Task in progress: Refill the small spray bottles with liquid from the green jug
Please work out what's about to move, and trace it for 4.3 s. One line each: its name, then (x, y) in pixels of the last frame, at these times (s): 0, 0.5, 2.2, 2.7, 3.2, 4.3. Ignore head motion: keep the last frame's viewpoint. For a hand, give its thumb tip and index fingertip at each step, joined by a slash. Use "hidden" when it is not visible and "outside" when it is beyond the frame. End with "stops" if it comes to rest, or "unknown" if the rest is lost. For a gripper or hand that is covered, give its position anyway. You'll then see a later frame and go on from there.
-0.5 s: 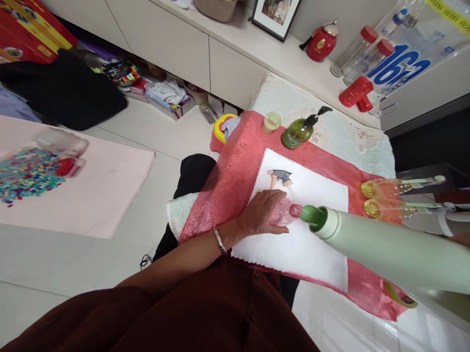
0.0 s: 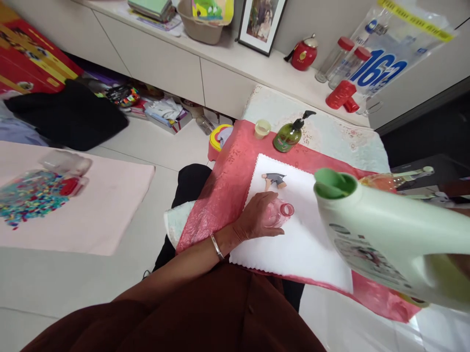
pale green detergent jug: hidden (380, 181) (354, 185) stops
small pink spray bottle: (276, 214) (271, 211) (267, 207) (266, 213) stops
grey and peach trigger spray head: (274, 181) (274, 181) (274, 181) (274, 181) (286, 172) (296, 210)
left hand: (284, 239)/(278, 195) (281, 233)/(271, 193) (276, 219)/(260, 190) (275, 231)/(263, 194) (277, 237)/(268, 196) (286, 232)/(275, 205)

